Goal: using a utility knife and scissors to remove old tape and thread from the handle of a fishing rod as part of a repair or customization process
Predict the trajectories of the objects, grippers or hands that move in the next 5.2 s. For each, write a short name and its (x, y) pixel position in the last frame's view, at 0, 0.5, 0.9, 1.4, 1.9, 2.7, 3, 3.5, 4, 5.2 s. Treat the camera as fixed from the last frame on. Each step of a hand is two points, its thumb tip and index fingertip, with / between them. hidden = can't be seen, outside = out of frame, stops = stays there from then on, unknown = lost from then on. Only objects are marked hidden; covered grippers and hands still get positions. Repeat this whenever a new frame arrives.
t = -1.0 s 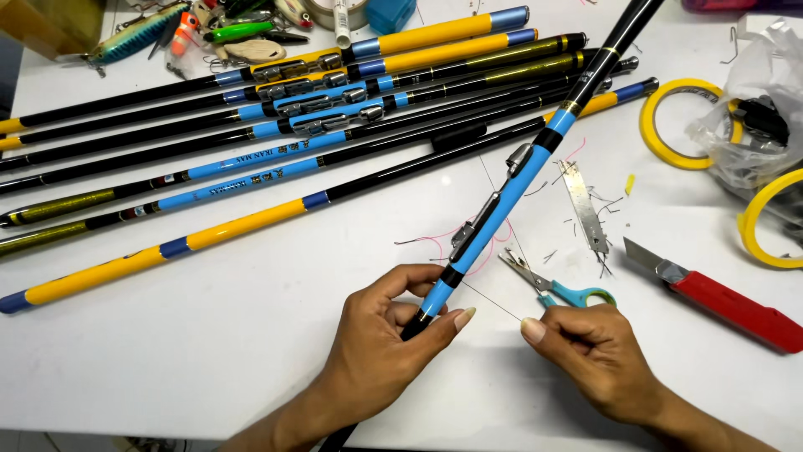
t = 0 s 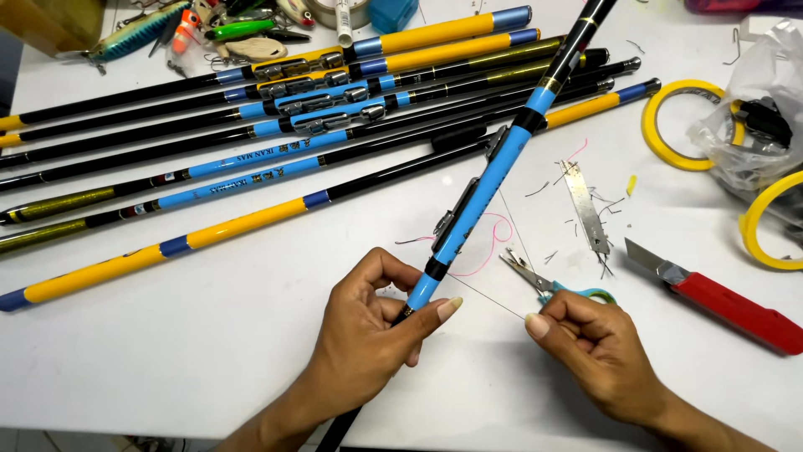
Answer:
blue and black fishing rod: (481, 198) (506, 204) (512, 207) (521, 214) (509, 210) (489, 195) (507, 203) (521, 213) (513, 215) (526, 223)
thin black thread: (488, 298) (496, 301) (496, 304) (501, 307) (495, 303) (485, 302) (494, 303) (500, 309) (499, 307) (502, 313)
left hand: (453, 307)/(416, 293) (447, 296)/(468, 309) (466, 313)/(441, 294) (457, 307)/(474, 319) (460, 314)/(436, 295) (451, 302)/(422, 283) (451, 303)/(437, 286) (471, 321)/(451, 296) (452, 305)/(470, 323) (464, 314)/(473, 325)

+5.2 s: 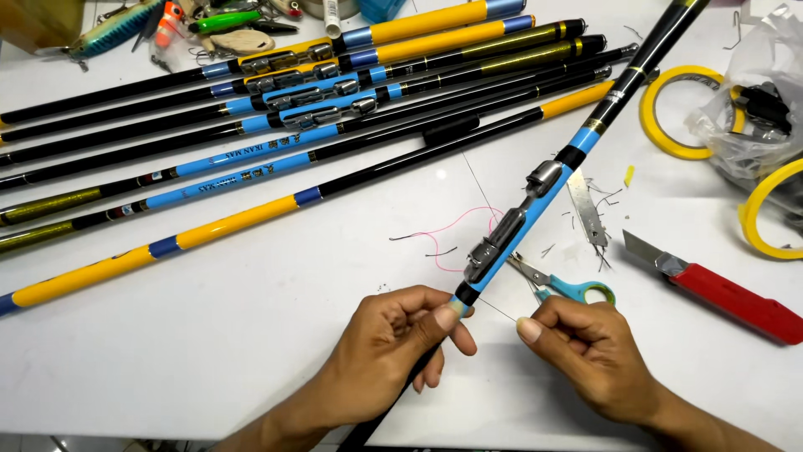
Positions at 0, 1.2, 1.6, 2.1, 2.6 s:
blue and black fishing rod: (522, 218) (533, 225) (507, 211) (513, 209) (518, 210)
left hand: (459, 313)/(469, 324) (471, 322)/(452, 314) (451, 302)/(461, 317) (451, 305)/(458, 317) (460, 311)/(449, 314)

